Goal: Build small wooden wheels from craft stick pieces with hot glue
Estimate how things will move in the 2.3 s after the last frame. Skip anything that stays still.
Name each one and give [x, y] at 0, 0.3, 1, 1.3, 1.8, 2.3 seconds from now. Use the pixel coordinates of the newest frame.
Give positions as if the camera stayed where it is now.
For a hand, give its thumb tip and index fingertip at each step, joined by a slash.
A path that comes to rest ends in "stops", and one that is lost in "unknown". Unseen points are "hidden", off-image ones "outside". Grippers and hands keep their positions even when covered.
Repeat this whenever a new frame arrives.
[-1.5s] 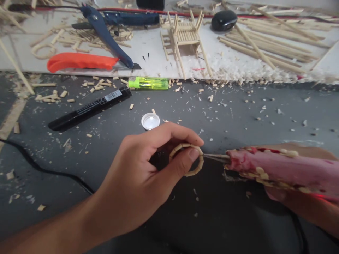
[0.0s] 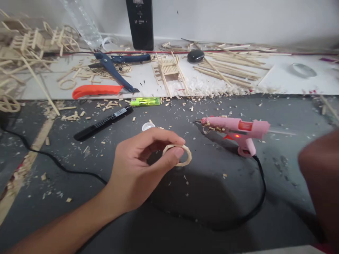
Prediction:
small wooden ring: [177, 155] [181, 158] [193, 164] [192, 163] stops
left hand: [183, 148]/[182, 146] [183, 155]/[183, 152] [188, 169]/[196, 170] [186, 169]/[195, 167] [185, 168]/[194, 168] [183, 163]/[190, 169]

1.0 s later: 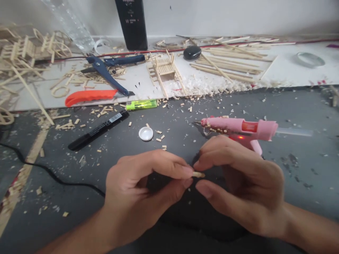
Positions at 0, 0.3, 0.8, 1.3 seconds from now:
left hand: [187, 179]/[195, 182] [186, 178]/[194, 179] [184, 176]/[193, 179] [182, 171]/[189, 179]
right hand: [196, 182]/[198, 174] [196, 177]/[198, 176] [197, 171]/[196, 174] [199, 165]/[194, 173]

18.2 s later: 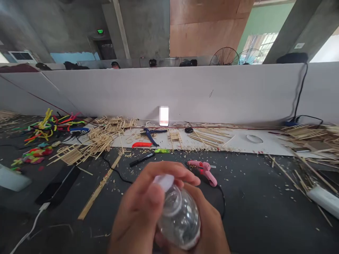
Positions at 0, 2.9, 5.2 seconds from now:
clear plastic water bottle: [177, 214] [141, 110] [141, 110]
left hand: [160, 183]/[180, 178] [160, 142]/[158, 139] [154, 148]/[153, 144]

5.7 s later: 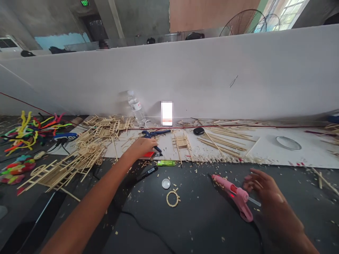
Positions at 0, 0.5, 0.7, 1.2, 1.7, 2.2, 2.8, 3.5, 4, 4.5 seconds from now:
blue plier-style cutter: [152, 136] [151, 129] [151, 133] [143, 142] [171, 142] [176, 145] stops
miniature wooden stick chair: [182, 143] [182, 143] [182, 143] [179, 142] [242, 143] [271, 151] [267, 149] stops
left hand: [157, 149]/[158, 143] [158, 148]/[161, 138] [159, 150]/[162, 141] [153, 158]/[154, 150] [181, 161]/[182, 152] [187, 165]/[187, 157] [150, 137]/[148, 133] [142, 140]/[141, 136] [159, 144]/[158, 141] [162, 135]/[161, 132]

